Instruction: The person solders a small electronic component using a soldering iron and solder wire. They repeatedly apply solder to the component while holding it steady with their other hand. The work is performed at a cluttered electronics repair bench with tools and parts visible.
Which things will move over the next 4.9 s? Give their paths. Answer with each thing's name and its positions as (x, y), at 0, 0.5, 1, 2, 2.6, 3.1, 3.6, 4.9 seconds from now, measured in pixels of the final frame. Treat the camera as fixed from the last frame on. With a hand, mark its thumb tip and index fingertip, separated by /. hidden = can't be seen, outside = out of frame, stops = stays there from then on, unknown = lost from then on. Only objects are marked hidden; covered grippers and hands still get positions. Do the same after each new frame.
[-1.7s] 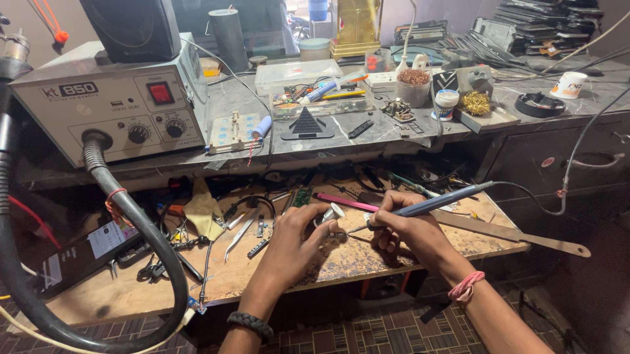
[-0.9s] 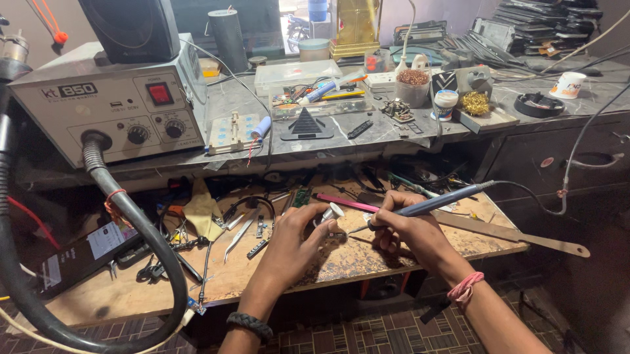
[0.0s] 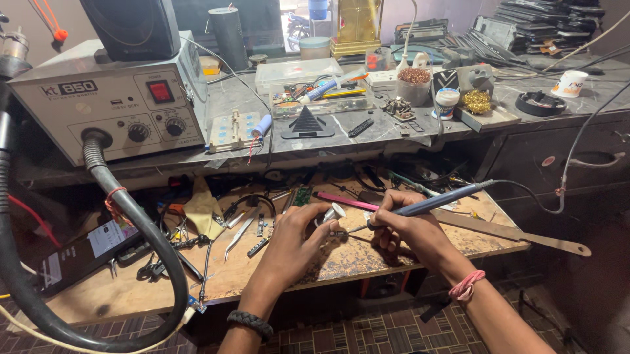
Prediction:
white solder wire spool: (333, 213) (333, 214) (332, 213) (334, 213) (333, 212) (327, 209) (321, 224) (321, 214)
left hand: (336, 224)/(329, 209) (337, 224)/(328, 210) (338, 221)/(329, 206) (339, 225)/(330, 210) (335, 223)/(328, 210) (328, 219)/(324, 210) (334, 239)/(322, 223) (320, 228)/(320, 227)

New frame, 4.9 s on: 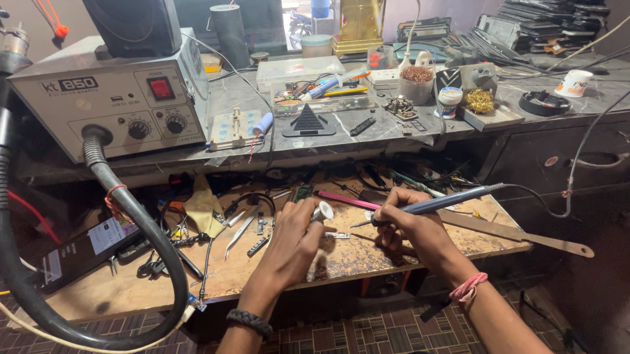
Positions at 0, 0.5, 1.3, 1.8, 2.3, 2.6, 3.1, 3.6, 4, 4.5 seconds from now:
white solder wire spool: (322, 212) (335, 214) stops
left hand: (321, 227)/(321, 226) (339, 226)/(333, 211) stops

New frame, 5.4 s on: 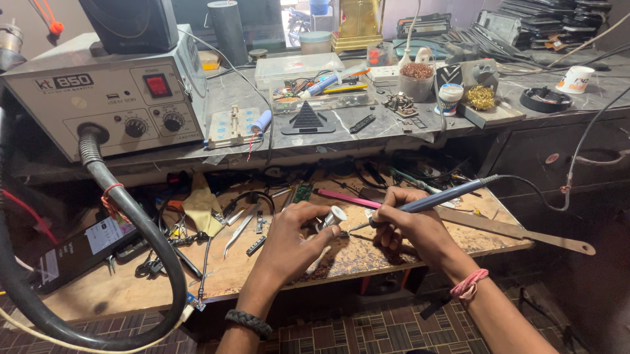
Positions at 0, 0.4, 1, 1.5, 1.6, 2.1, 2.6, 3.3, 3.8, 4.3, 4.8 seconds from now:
blue soldering iron: (431, 200) (431, 199) (431, 201) (432, 200) (431, 201) (430, 202) (426, 201) (423, 221) (425, 219) (429, 203) (435, 211)
white solder wire spool: (333, 216) (333, 217) (329, 210) (331, 210) (331, 210) (329, 212) (317, 198) (339, 224) (337, 222) (318, 201) (323, 203)
left hand: (336, 228)/(329, 214) (336, 229)/(329, 214) (331, 221)/(325, 203) (330, 218)/(326, 201) (329, 218)/(327, 202) (328, 220)/(324, 207) (323, 209)/(312, 184) (348, 240)/(343, 218) (345, 236)/(338, 219) (327, 213)/(311, 196) (326, 215)/(319, 196)
right hand: (376, 208)/(383, 219) (376, 208)/(384, 219) (376, 208)/(384, 218) (376, 210)/(384, 219) (376, 209)/(383, 220) (374, 211)/(382, 220) (384, 190)/(372, 182) (361, 231)/(354, 207) (359, 229)/(355, 207) (399, 181)/(371, 180) (380, 204)/(369, 193)

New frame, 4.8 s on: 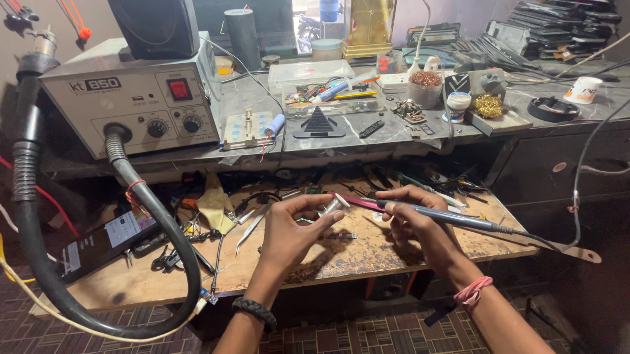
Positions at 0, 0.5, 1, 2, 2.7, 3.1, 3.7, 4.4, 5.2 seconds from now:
right hand: (390, 208)/(379, 197) (390, 213)/(386, 211) (386, 217)/(390, 217) (386, 218)/(394, 222) stops

